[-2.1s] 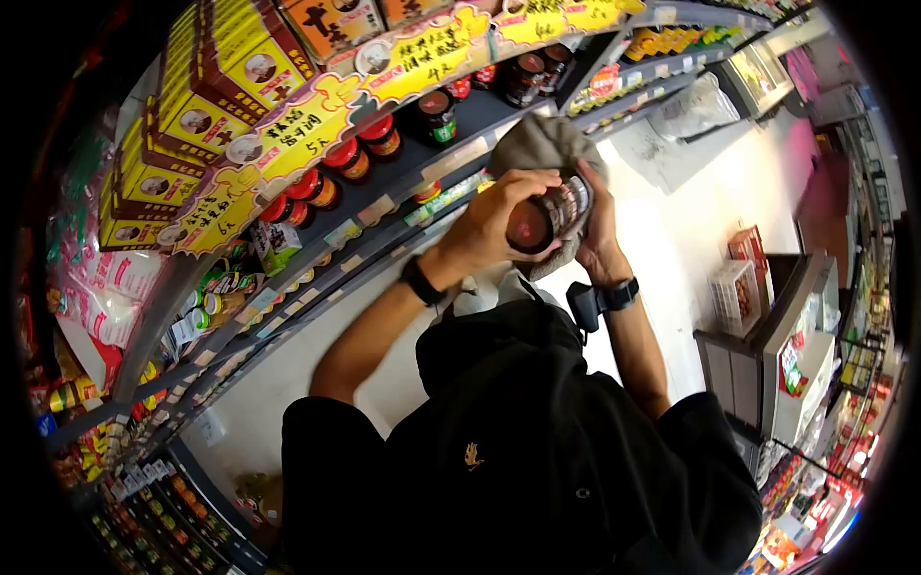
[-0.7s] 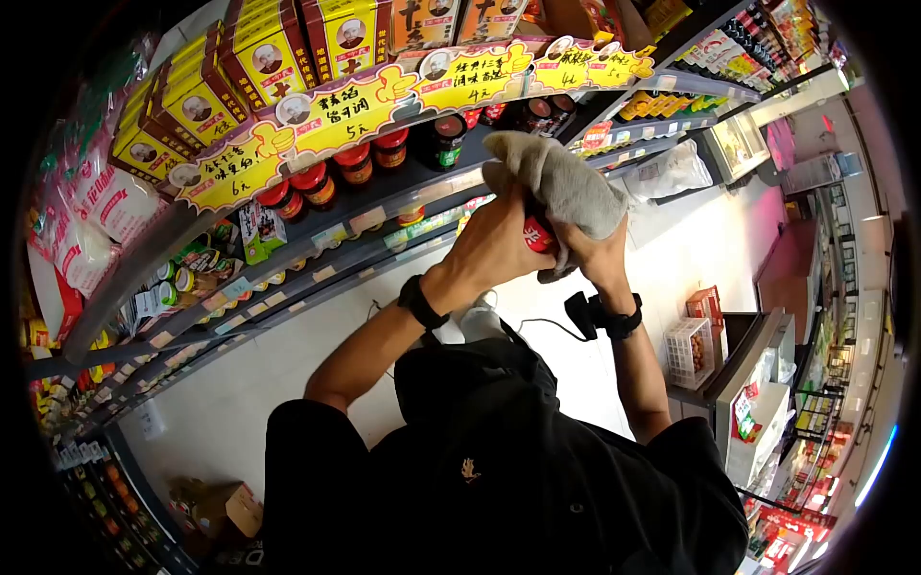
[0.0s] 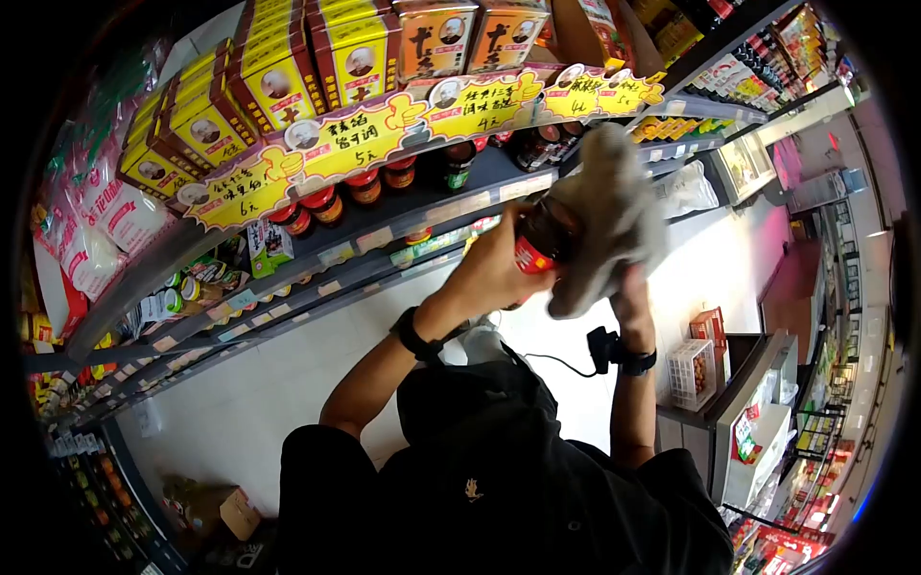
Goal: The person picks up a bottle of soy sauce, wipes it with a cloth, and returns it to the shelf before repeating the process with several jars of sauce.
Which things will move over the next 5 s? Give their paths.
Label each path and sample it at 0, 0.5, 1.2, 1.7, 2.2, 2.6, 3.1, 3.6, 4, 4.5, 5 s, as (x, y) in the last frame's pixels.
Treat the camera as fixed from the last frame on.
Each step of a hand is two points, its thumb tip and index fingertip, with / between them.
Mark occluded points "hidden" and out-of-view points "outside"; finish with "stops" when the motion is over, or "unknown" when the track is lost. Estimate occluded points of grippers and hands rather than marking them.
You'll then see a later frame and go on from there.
gray cloth: (607, 216) (586, 238) (610, 208) (627, 218) (644, 240) (634, 247) (619, 283) (618, 236) (554, 239) (610, 263) (626, 301)
dark sauce jar with red label: (545, 236) (557, 267) (593, 193) (538, 173) (508, 151) stops
dark sauce jar with green label: (456, 164) (456, 164) (456, 164) (456, 164) (456, 164) (456, 164) (456, 159) (549, 238) (528, 262) (553, 235) (615, 277)
left hand: (563, 275)/(539, 209) (551, 283)/(553, 229) (620, 207)/(592, 171) (563, 181)/(533, 159) (528, 159)/(498, 140) (527, 159)/(500, 134) (479, 161)/(434, 151) (548, 261)/(540, 209) (517, 269)/(533, 228) (576, 272)/(554, 216) (631, 311)/(628, 260)
right hand: (616, 255)/(603, 208) (609, 224)/(585, 212) (622, 190)/(604, 180) (640, 198)/(633, 195) (660, 223)/(655, 219) (654, 230)/(649, 226) (647, 271)/(640, 260) (632, 265)/(617, 228) (555, 224)/(553, 207) (619, 283)/(597, 257) (649, 282)/(623, 257)

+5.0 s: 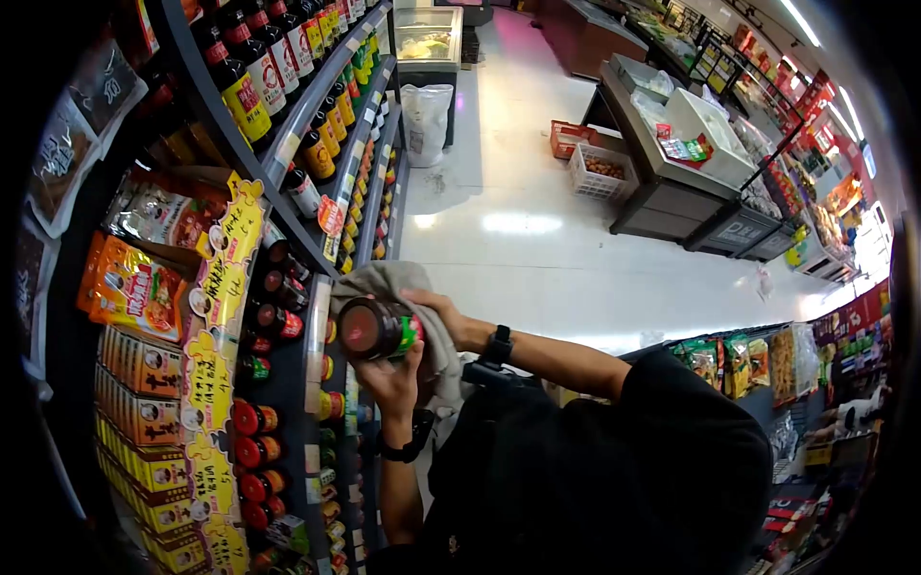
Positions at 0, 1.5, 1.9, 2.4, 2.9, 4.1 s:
gray cloth: (414, 316) (450, 318) (433, 320) (427, 323) (386, 277) (398, 286)
dark sauce jar with green label: (378, 329) (468, 279) (460, 271) (446, 276) (374, 323) (354, 352)
right hand: (402, 290)/(376, 297) (497, 265)/(467, 267) (485, 258)/(451, 261) (471, 257)/(435, 263) (392, 270)/(376, 277) (398, 258)/(396, 260)

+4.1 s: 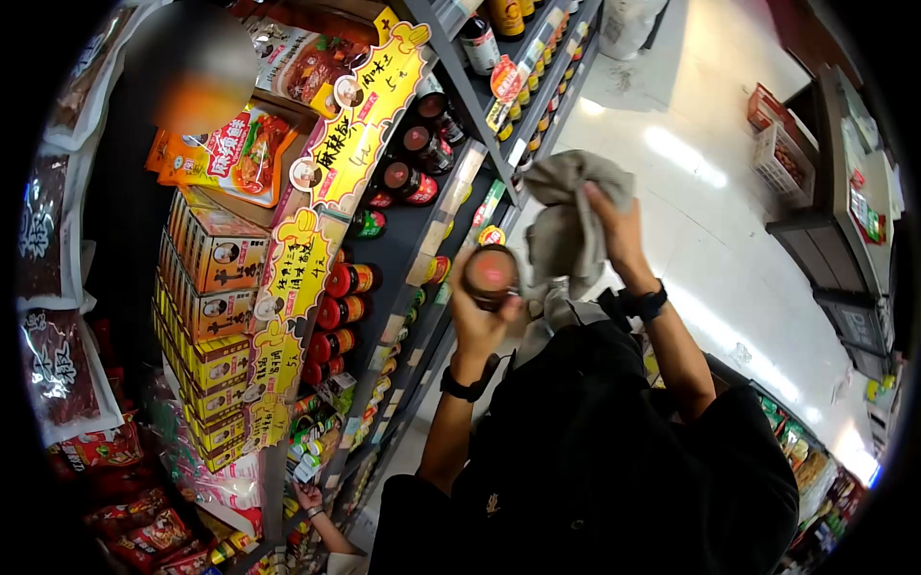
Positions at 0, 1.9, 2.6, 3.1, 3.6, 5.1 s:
gray cloth: (573, 216) (583, 318) (559, 314) (507, 289) (552, 349) (639, 346)
dark sauce jar with green label: (491, 276) (391, 224) stops
dark sauce jar with green label: (367, 223) hidden (323, 301) (460, 328) (522, 349) (604, 368)
left hand: (517, 292)/(464, 248) (353, 193)/(344, 181) (329, 280)/(325, 274) (435, 348)/(405, 315) (528, 376)/(501, 344) (589, 370)/(611, 343)
right hand: (589, 186)/(582, 182) (600, 306)/(602, 290) (586, 301)/(581, 280) (544, 279)/(508, 263) (550, 286)/(527, 292) (649, 326)/(640, 305)

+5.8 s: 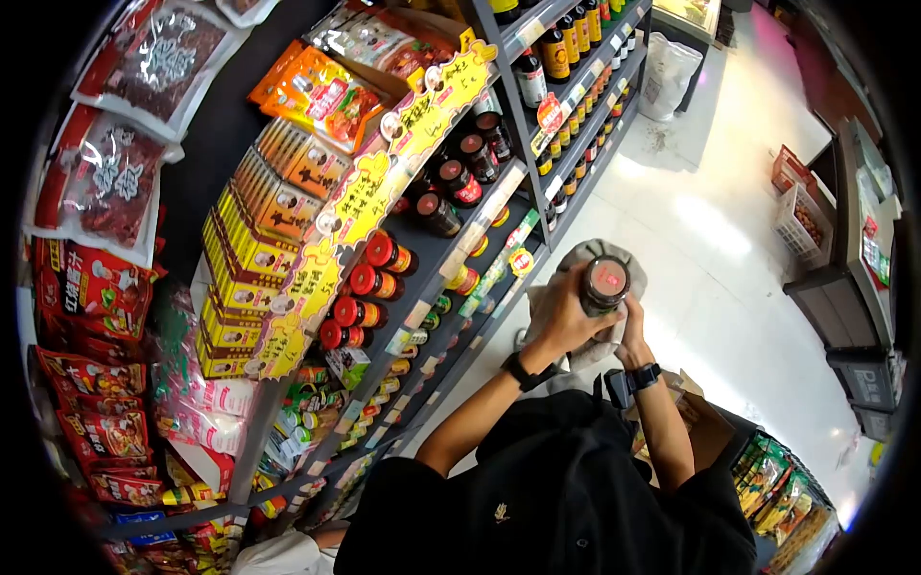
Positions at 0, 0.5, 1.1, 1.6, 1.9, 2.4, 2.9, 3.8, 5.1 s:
gray cloth: (583, 295) (605, 271) (741, 231) (729, 182) (726, 187) (696, 221) (649, 248) (626, 281) (595, 225)
dark sauce jar with green label: (604, 285) (567, 267) (557, 100) (521, 95) (516, 98) hidden hidden hidden hidden
left hand: (619, 309)/(592, 258) (582, 279)/(559, 237) (565, 102)/(539, 88) (537, 90)/(503, 96) (533, 94)/(499, 99) (552, 96)/(513, 96) (438, 183)/(419, 172) (415, 178)/(396, 179) (517, 207)/(510, 188)
right hand: (624, 280)/(602, 274) (623, 242)/(615, 247) (758, 202)/(750, 205) (738, 154)/(732, 160) (736, 158)/(729, 162) (712, 191)/(703, 195) (675, 220)/(669, 221) (649, 254)/(641, 250) (569, 240)/(584, 221)

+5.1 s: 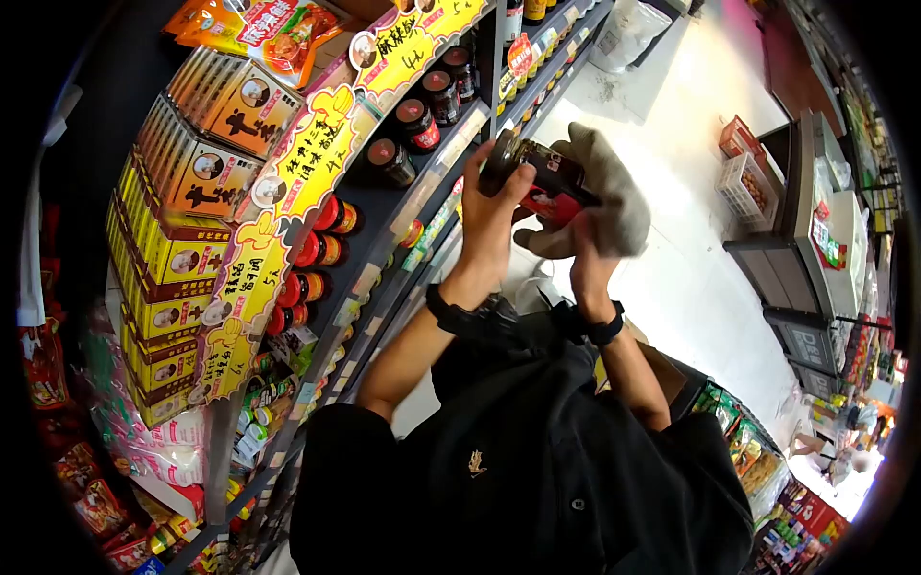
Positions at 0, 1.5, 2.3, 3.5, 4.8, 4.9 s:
gray cloth: (604, 194) (547, 196) (624, 226) (616, 234) (623, 259) (622, 258)
dark sauce jar with red label: (538, 178) (526, 201) (373, 212) (350, 168) hidden hidden
left hand: (533, 170)/(512, 142) (524, 212)/(523, 166) (403, 210)/(347, 185) (365, 159)/(341, 138) (394, 100)/(366, 90) (396, 99)/(367, 88)
right hand: (576, 208)/(589, 186) (539, 173)/(543, 150) (648, 196)/(642, 189) (642, 211)/(633, 203) (650, 238)/(643, 227) (649, 237)/(641, 227)

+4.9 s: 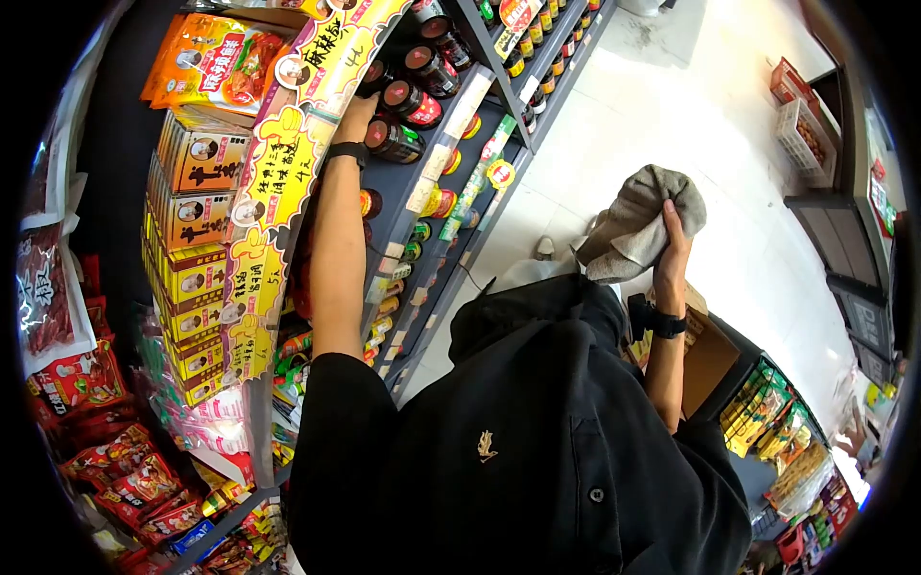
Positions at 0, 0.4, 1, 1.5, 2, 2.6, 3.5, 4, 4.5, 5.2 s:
gray cloth: (640, 223) (637, 223) (638, 227) (634, 217) (656, 203) (715, 150) (695, 118) (704, 136) (645, 166) (618, 234)
dark sauce jar with red label: (432, 70) (432, 70) (432, 70) (432, 70) (432, 70) (432, 70) (435, 71) (455, 62) (370, 195) (335, 220)
left hand: (384, 84)/(354, 78) (384, 88)/(350, 80) (392, 117)/(354, 108) (395, 147)/(365, 125) (547, 81)/(531, 66) outside (449, 54)/(410, 43) (466, 66)/(440, 31) (391, 223)/(340, 211) (342, 235)/(302, 236)
right hand: (668, 199)/(663, 186) (663, 199)/(659, 186) (664, 202)/(660, 188) (658, 190)/(654, 178) (683, 176)/(679, 165) (740, 127)/(729, 123) (710, 89)/(699, 86) (721, 104)/(711, 100) (661, 132)/(655, 122) (640, 206)/(637, 189)

